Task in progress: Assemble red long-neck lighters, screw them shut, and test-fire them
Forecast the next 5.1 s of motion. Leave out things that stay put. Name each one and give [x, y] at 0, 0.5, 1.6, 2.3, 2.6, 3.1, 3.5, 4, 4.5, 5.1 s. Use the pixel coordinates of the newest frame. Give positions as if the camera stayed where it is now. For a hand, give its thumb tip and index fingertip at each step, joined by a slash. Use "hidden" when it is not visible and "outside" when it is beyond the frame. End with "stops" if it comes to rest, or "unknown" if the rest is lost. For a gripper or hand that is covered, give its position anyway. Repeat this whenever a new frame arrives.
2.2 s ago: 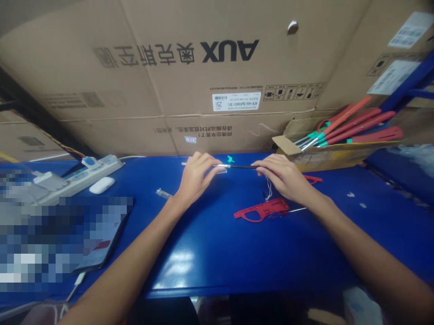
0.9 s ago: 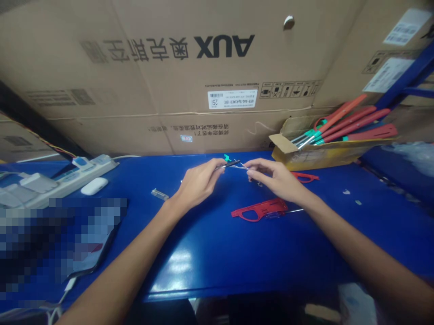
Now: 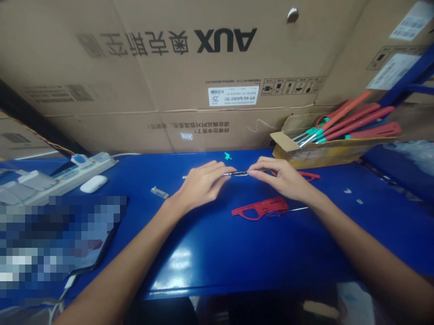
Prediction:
metal lighter neck with green collar and wires: [225, 174] [225, 175] [222, 176] [230, 176] [232, 177] [231, 178] [234, 167] [227, 169] [226, 176] [227, 179]
left hand: [229, 177]/[236, 172] [232, 178]/[235, 173] [234, 177]/[235, 173] [237, 178]/[233, 176] [239, 180]/[234, 177] [238, 183]/[245, 174] [233, 174]/[236, 168] [232, 174]/[230, 171] [232, 179]/[232, 172] [235, 180]/[235, 177]
right hand: [250, 174]/[247, 176] [249, 176]/[248, 181] [246, 177]/[239, 174] [244, 178]/[242, 178] [243, 178]/[242, 179] [243, 180]/[241, 179] [256, 182]/[252, 170] [257, 171]/[255, 170] [254, 168]/[251, 170] [250, 176]/[252, 184]

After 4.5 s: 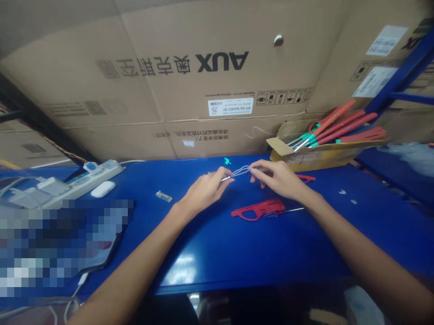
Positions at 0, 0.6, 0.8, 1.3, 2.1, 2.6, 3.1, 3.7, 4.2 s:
metal lighter neck with green collar and wires: [225, 179] [226, 182] [226, 180] [228, 184] [228, 185] [226, 182] [225, 185] [231, 211] [230, 210]
left hand: [231, 181]/[231, 176] [233, 182]/[233, 180] [233, 182]/[233, 178] [233, 184]/[236, 185] [237, 188]/[234, 182] [230, 181]/[230, 184] [234, 182]/[232, 179] [239, 210]/[244, 208] [234, 210]/[236, 207]
right hand: [250, 171]/[249, 174] [247, 178]/[250, 186] [247, 190]/[243, 178] [249, 178]/[249, 181] [250, 178]/[251, 178] [249, 180]/[250, 181] [253, 187]/[251, 180] [261, 214]/[263, 206] [259, 214]/[259, 209]

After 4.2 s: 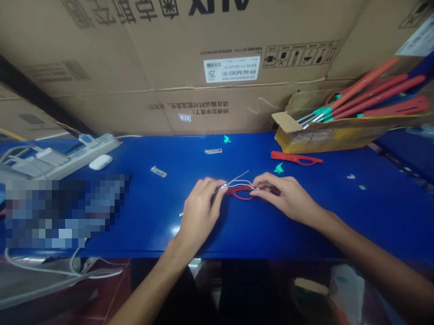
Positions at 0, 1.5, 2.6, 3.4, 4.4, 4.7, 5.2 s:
metal lighter neck with green collar and wires: [222, 188] [225, 194] [207, 195] [191, 201] [214, 194] [208, 197] [216, 194]
left hand: [226, 188]/[229, 186] [226, 197]/[234, 190] [215, 199]/[222, 189] [235, 195]/[235, 199] [221, 197]/[227, 189] [216, 197]/[219, 190] [218, 196]/[221, 196]
right hand: [252, 193]/[253, 189] [259, 192]/[252, 193] [257, 200]/[248, 193] [253, 199]/[247, 198] [255, 201]/[242, 199] [255, 201]/[242, 199] [253, 201]/[240, 196]

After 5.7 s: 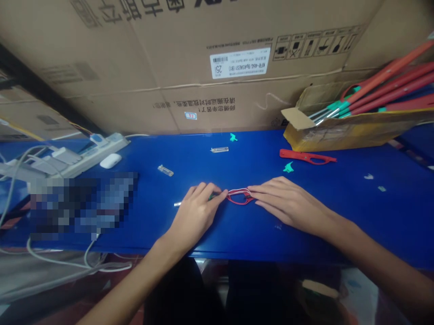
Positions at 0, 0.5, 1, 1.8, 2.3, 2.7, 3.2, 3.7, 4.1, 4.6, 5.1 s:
metal lighter neck with green collar and wires: [214, 196] [214, 202] [214, 201] [217, 201] [186, 208] [186, 206] [185, 208] [185, 208] [185, 211] [186, 210] [216, 203]
red lighter casing half: [248, 195] [246, 200] [253, 200] [256, 200] [248, 201] [247, 202] [247, 202] [246, 202] [245, 202] [254, 200] [262, 197]
left hand: [219, 200]/[229, 193] [224, 201]/[226, 203] [224, 202]/[228, 201] [232, 204]/[233, 191] [237, 206]/[239, 197] [237, 207]/[239, 199] [237, 207]/[239, 198] [238, 207]/[239, 198] [237, 207]/[238, 197] [237, 208]/[239, 196] [229, 141]/[236, 136]
right hand: [261, 202]/[249, 197] [246, 199]/[241, 197] [241, 187]/[236, 184] [252, 197]/[248, 193] [250, 200]/[242, 198] [248, 200]/[247, 198] [247, 198]/[244, 198] [246, 199]/[244, 198] [246, 195]/[248, 195] [248, 189]/[248, 192] [274, 164]/[268, 161]

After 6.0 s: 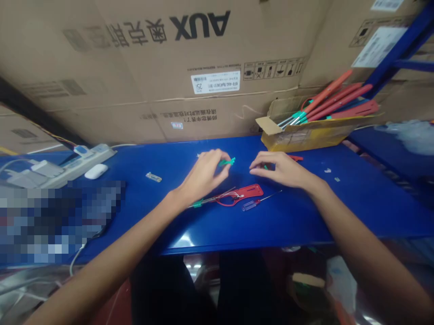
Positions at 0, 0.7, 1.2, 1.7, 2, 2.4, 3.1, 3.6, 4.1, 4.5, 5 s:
metal lighter neck with green collar and wires: [201, 203] [205, 204] hidden hidden hidden [168, 210] [168, 208] [193, 201] [179, 195] [169, 190] [199, 185]
red lighter casing half: [241, 193] [244, 192] [239, 194] [238, 193] [239, 192] [240, 192] [235, 195] [231, 191] [233, 183] [233, 182] [237, 182]
green plastic trigger: [228, 162] [228, 200] [223, 198] [224, 197] [226, 197] [226, 195] [225, 195] [223, 193] [225, 186] stops
left hand: [228, 165]/[227, 162] [225, 201]/[225, 201] [219, 197]/[215, 197] [221, 197]/[216, 196] [221, 194]/[217, 195] [222, 193]/[217, 195] [221, 195]/[218, 196] [212, 187]/[218, 180] [210, 184]/[210, 187] [211, 184]/[208, 185] [188, 132]/[188, 125]
right hand: [251, 171]/[251, 172] [242, 203]/[239, 195] [239, 200]/[239, 199] [237, 200]/[238, 199] [237, 200]/[239, 199] [236, 199]/[238, 196] [236, 196]/[223, 194] [237, 195]/[222, 196] [236, 188]/[221, 185] [233, 189]/[222, 184] [241, 172]/[227, 152]

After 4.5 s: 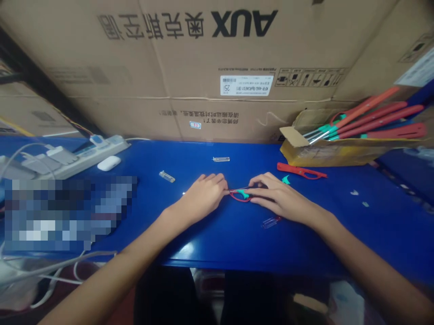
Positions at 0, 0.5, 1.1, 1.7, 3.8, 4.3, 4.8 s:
metal lighter neck with green collar and wires: [184, 193] [215, 192] stops
clear lighter fuel tank: [221, 159] [221, 159] [221, 159] [220, 160] [230, 162] [235, 171] [218, 180]
left hand: [228, 192]/[224, 192] [216, 136]/[214, 127] [218, 161]/[217, 153] [215, 162]/[213, 157] [227, 165]/[226, 163] [234, 169]/[229, 171] [227, 174]/[209, 179]
right hand: [253, 201]/[240, 194] [266, 184]/[255, 162] [273, 168]/[263, 163] [285, 165]/[279, 161] [340, 185]/[351, 184] [326, 180]/[330, 183] unknown

